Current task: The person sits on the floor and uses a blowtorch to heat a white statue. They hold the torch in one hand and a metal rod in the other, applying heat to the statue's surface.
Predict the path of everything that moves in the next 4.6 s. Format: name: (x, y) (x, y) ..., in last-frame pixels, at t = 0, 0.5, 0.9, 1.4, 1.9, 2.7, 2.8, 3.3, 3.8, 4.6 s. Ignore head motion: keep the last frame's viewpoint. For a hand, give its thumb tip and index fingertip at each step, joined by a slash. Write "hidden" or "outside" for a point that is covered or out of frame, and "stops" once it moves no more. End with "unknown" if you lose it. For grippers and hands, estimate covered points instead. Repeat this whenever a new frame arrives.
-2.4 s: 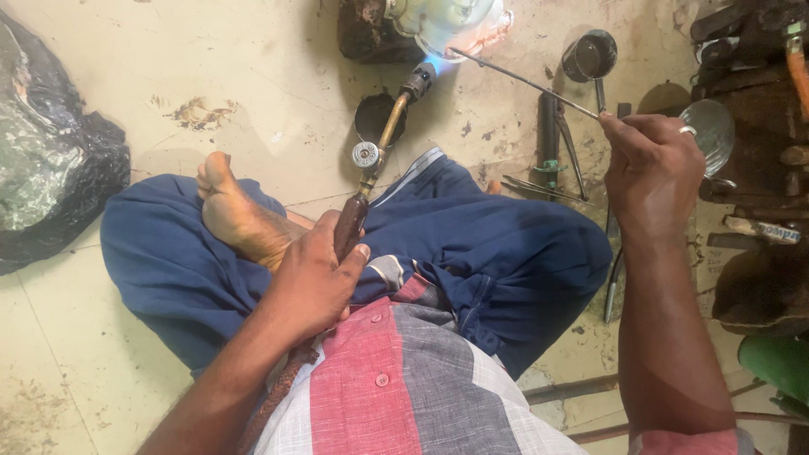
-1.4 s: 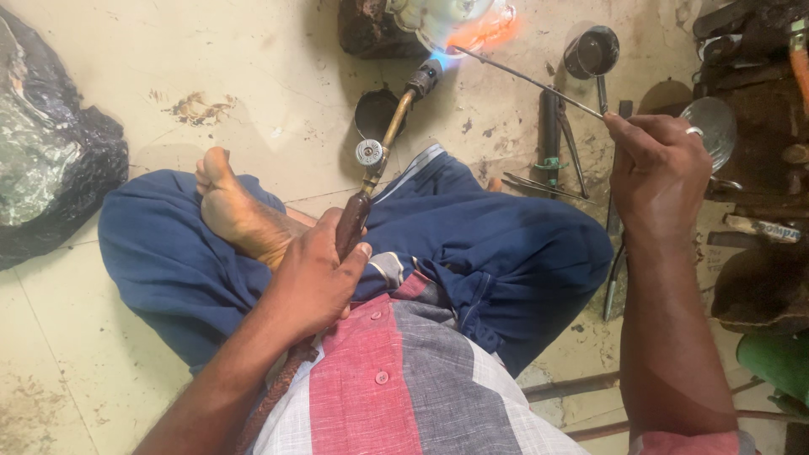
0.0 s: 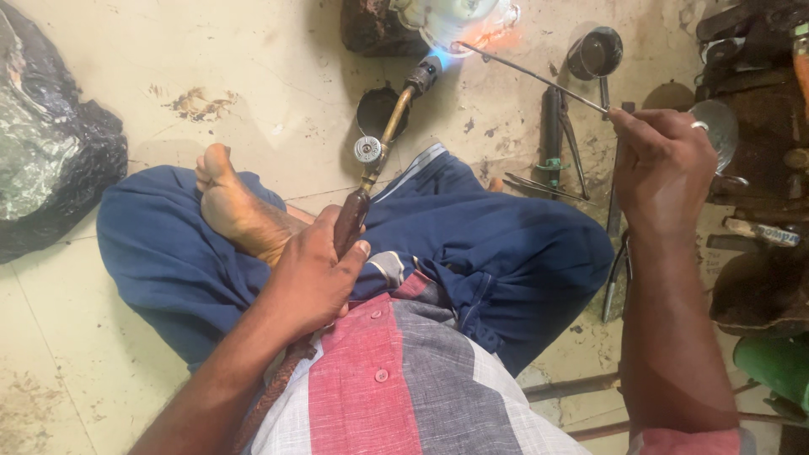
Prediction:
right hand: (628, 124)/(617, 117) (631, 125)/(619, 119) (628, 126)/(614, 121) (630, 126)/(616, 116) (629, 128)/(616, 120) (624, 130)/(611, 126) (625, 129)/(610, 125) (632, 125)/(615, 116) (634, 135)/(615, 122) (658, 89)/(644, 84)

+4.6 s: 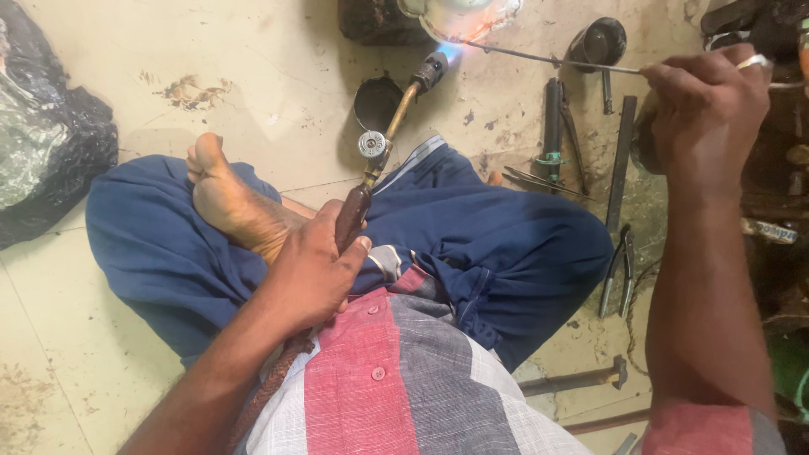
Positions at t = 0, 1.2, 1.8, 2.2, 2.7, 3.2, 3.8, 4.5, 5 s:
thin metal rod: (569, 62) (570, 51) (569, 50) (569, 51) (569, 49) (574, 47) (575, 49) stops
right hand: (670, 81)/(656, 75) (674, 82)/(652, 69) (672, 80)/(651, 69) (668, 79)/(647, 67) (672, 78)/(651, 68) (679, 85)/(657, 66) (687, 83)/(659, 63) (692, 67)/(669, 58) (683, 60)/(666, 56)

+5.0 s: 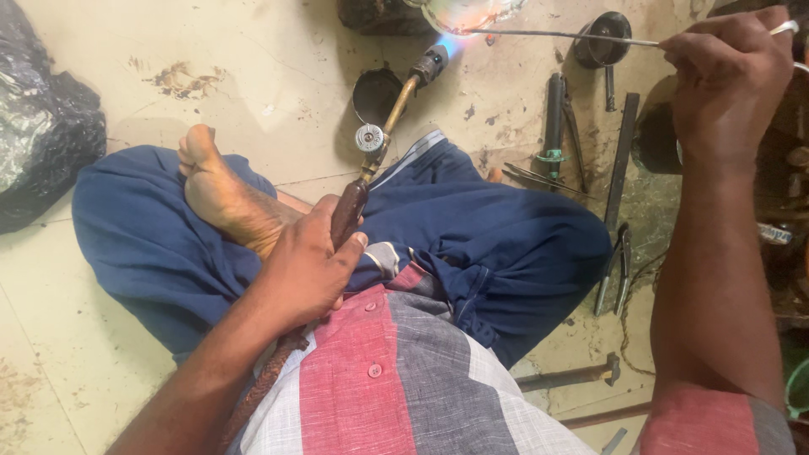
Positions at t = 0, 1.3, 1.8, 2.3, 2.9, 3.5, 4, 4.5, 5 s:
brass blowtorch with brown handle: (377, 147) (378, 149) (377, 147) (386, 146) (389, 142) (383, 145) (386, 156) (406, 168) (405, 168)
thin metal rod: (587, 37) (582, 37) (588, 38) (616, 22) (619, 25) (623, 6) outside outside outside
left hand: (365, 231)/(352, 221) (365, 230)/(351, 217) (362, 234)/(350, 224) (368, 231)/(354, 216) (368, 231)/(356, 220) (363, 232)/(352, 221) (366, 243)/(348, 215) (382, 258)/(360, 225) (381, 256)/(362, 218)
right hand: (689, 54)/(673, 50) (673, 64)/(667, 53) (688, 56)/(675, 53) (720, 47)/(703, 38) (744, 46)/(718, 29) (767, 9)/outside outside outside outside

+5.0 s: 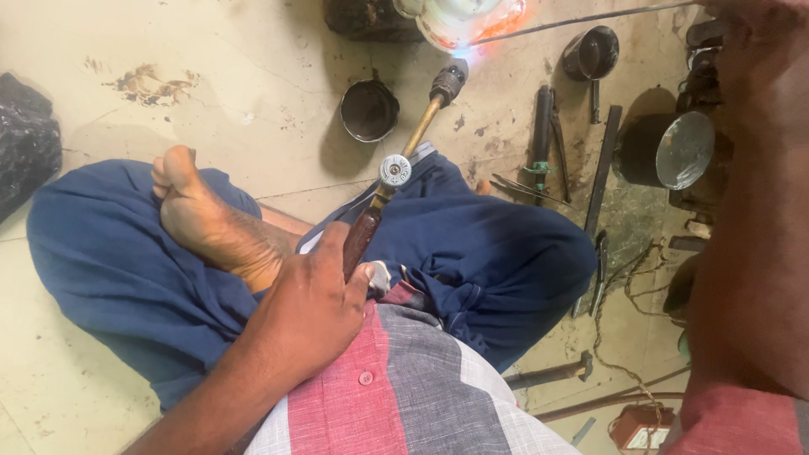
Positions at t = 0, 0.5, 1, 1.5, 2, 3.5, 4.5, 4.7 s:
thin metal rod: (604, 15) (602, 18) (601, 18) (593, 18) (594, 20) (591, 29) (599, 36) (605, 30)
right hand: (744, 21)/(717, 16) (741, 16)/(714, 13) (741, 14)/(713, 12) (739, 15)/(711, 13) (731, 16)/(705, 16) (714, 36)/(694, 26) (709, 33)/(692, 28) (720, 28)/(700, 28)

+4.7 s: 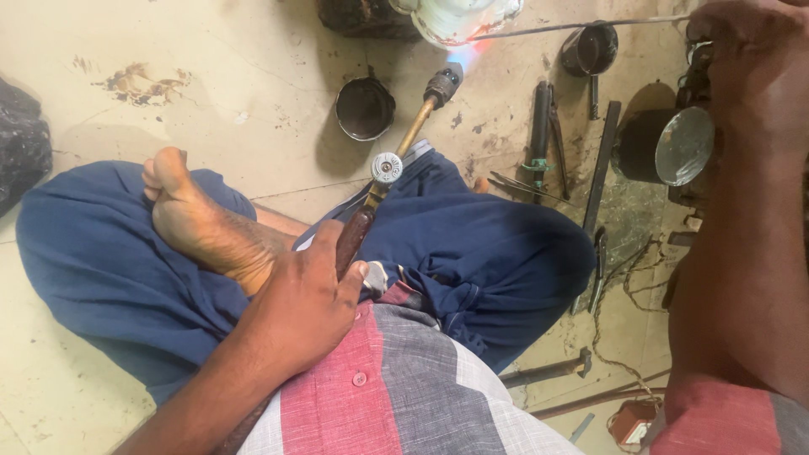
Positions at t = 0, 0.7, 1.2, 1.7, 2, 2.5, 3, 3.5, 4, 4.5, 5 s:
thin metal rod: (603, 23) (605, 21) (603, 15) (594, 17) (609, 13) (538, 35) (398, 77) (392, 66) (654, 79) (620, 40) (607, 28)
right hand: (721, 21)/(700, 21) (727, 7)/(705, 8) (729, 7)/(712, 14) (736, 30)/(713, 19) (761, 41)/(746, 40) (470, 196)/(480, 163) (389, 193)/(399, 158) (390, 188)/(413, 128) (755, 139)/(734, 133) (738, 51)/(709, 47) (740, 25)/(704, 25)

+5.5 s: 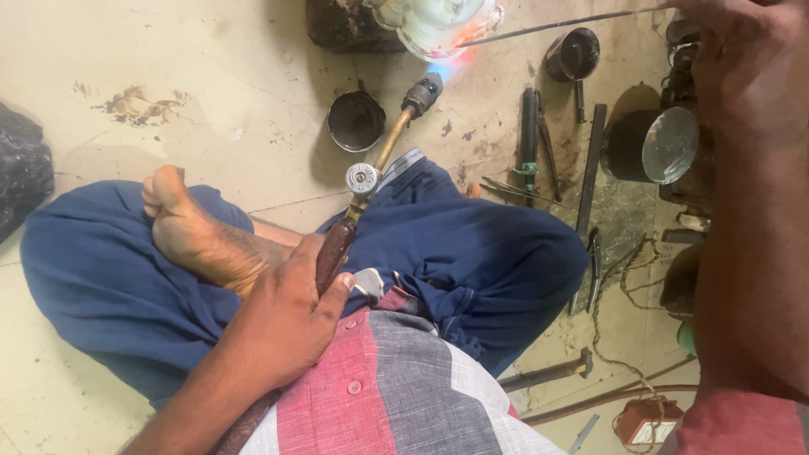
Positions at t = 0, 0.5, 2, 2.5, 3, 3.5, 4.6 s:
thin metal rod: (584, 20) (582, 22) (580, 26) (580, 17) (569, 18) (564, 19) (560, 21)
right hand: (721, 12)/(686, 13) (707, 9)/(670, 15) (698, 9)/(673, 9) (724, 3)/outside outside outside outside

